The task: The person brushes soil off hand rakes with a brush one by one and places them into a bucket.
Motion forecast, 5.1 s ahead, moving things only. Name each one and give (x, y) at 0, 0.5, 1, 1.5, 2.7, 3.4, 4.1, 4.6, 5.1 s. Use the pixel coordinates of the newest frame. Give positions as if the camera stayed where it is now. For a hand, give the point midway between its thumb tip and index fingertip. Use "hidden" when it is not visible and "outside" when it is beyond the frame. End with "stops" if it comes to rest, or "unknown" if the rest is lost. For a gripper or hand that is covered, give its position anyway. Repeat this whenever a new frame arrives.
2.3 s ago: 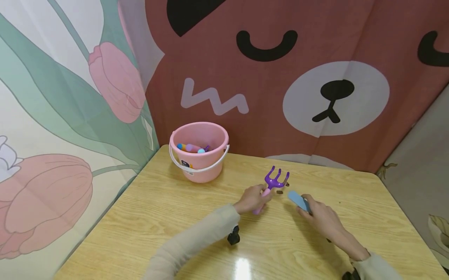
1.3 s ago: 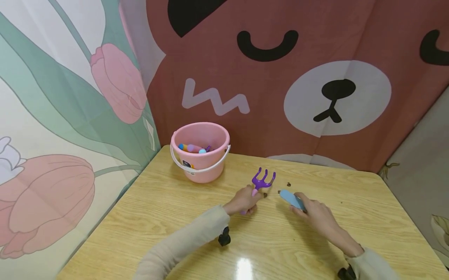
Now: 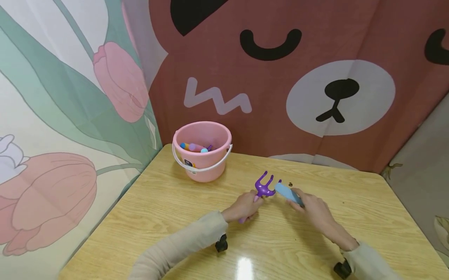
purple hand rake with pink handle: (260, 195) (260, 195) (261, 195) (260, 195) (258, 188) (254, 180) (249, 167) (238, 153) (224, 144)
left hand: (262, 196) (264, 197) (264, 198) (264, 199) (262, 194) (257, 188) (252, 176) (241, 156) (227, 147)
right hand: (292, 196) (289, 197) (296, 195) (299, 195) (300, 202) (300, 204) stops

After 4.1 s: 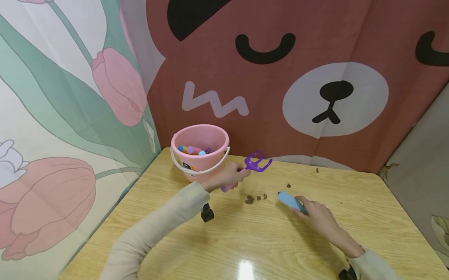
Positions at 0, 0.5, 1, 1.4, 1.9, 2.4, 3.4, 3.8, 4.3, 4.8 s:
purple hand rake with pink handle: (246, 169) (235, 155) (221, 146) (210, 144) (205, 140) (201, 142) hidden hidden hidden hidden
left hand: (249, 177) (238, 158) (224, 149) (211, 147) (208, 144) (204, 142) unknown

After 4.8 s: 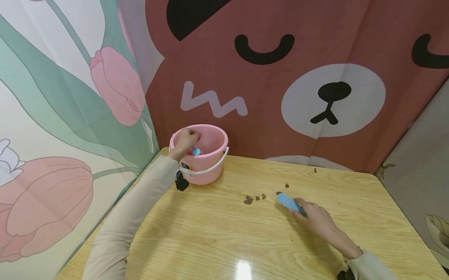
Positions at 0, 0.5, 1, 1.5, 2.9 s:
light blue brush: (293, 205) (298, 203) (304, 200) (311, 203) (317, 215)
left hand: (201, 135) (203, 134) (208, 137) (210, 140) (219, 154)
right hand: (294, 206) (300, 204) (307, 202) (311, 201) (314, 206)

